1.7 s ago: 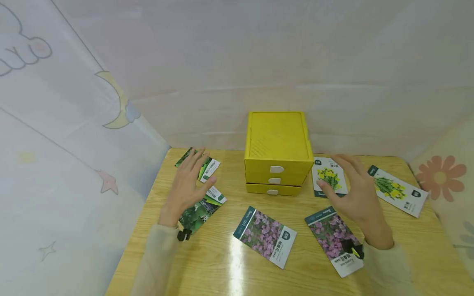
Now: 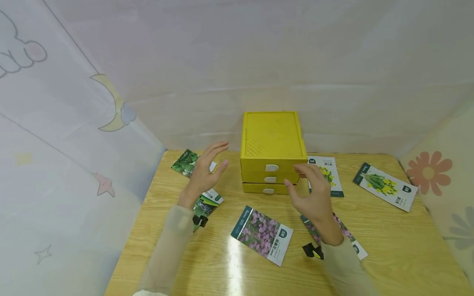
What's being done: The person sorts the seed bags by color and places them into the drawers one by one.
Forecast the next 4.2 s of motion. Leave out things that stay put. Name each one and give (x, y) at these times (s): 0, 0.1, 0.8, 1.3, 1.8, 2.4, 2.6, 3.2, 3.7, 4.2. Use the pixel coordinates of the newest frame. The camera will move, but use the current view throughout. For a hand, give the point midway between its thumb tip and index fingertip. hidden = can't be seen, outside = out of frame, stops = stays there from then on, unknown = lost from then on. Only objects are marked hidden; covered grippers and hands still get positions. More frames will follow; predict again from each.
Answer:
left hand: (233, 154) (234, 153) (243, 148) (247, 144) stops
right hand: (296, 175) (295, 176) (288, 176) (288, 175) (286, 173) (282, 172) (281, 170) (274, 170) stops

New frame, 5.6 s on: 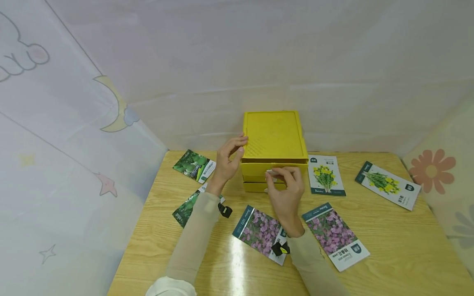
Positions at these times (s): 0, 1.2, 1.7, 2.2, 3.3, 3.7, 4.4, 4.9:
yellow plastic drawer with white handle: (274, 169) (275, 174) (275, 175) (275, 177) (275, 183) (275, 185) (276, 189) (276, 190)
right hand: (275, 173) (275, 179) (276, 181) (275, 184) (276, 193) (276, 195) (277, 201) (277, 203)

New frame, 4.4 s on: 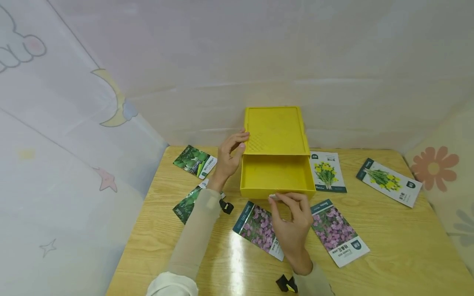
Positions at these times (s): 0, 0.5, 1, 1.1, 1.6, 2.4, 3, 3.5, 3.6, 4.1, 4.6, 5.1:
left hand: (251, 141) (250, 141) (250, 141) (250, 141) (251, 141) (244, 152) (239, 169) (242, 181) (243, 184) (248, 201) (249, 212) (249, 217)
right hand: (278, 198) (278, 201) (278, 203) (278, 204) (281, 205) (288, 210) (289, 217) (290, 220) (290, 221) (292, 224) (295, 228) (291, 229)

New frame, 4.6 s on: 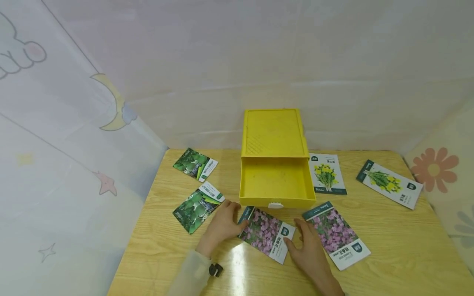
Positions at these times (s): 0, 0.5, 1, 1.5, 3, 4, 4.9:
pink flower seed packet: (264, 234) (265, 234) (265, 235) (266, 238) (267, 240) (272, 240) (277, 240)
left hand: (249, 215) (249, 220) (248, 221) (247, 224) (248, 230) (248, 234) (250, 236)
right hand: (295, 231) (292, 232) (297, 230) (299, 230) (299, 240) (308, 237) (314, 236)

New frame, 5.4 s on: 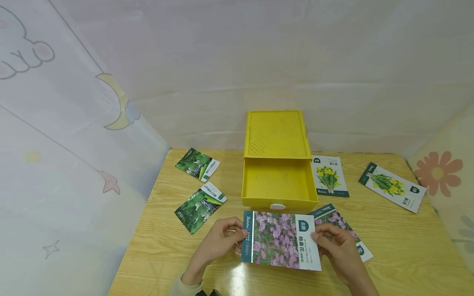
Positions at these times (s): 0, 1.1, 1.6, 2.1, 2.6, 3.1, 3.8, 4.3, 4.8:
pink flower seed packet: (281, 240) (280, 234) (279, 225) (279, 213) (281, 202) (278, 190) (279, 182) stops
left hand: (252, 237) (249, 231) (247, 223) (246, 212) (249, 208) (249, 198) (250, 190) stops
right hand: (319, 236) (322, 237) (323, 230) (323, 220) (324, 210) (323, 202) (323, 199) (322, 198) (322, 194)

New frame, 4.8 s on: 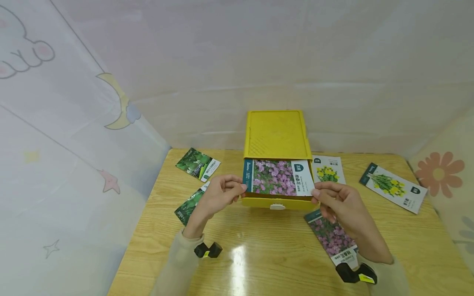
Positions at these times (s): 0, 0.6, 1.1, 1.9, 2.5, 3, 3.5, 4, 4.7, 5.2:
left hand: (249, 186) (250, 185) (250, 183) (250, 179) (247, 178) (243, 178) (244, 184) (246, 192) (257, 199) (276, 208)
right hand: (321, 191) (319, 191) (316, 187) (315, 181) (319, 181) (327, 184) (332, 191) (333, 197) (345, 204) (354, 219)

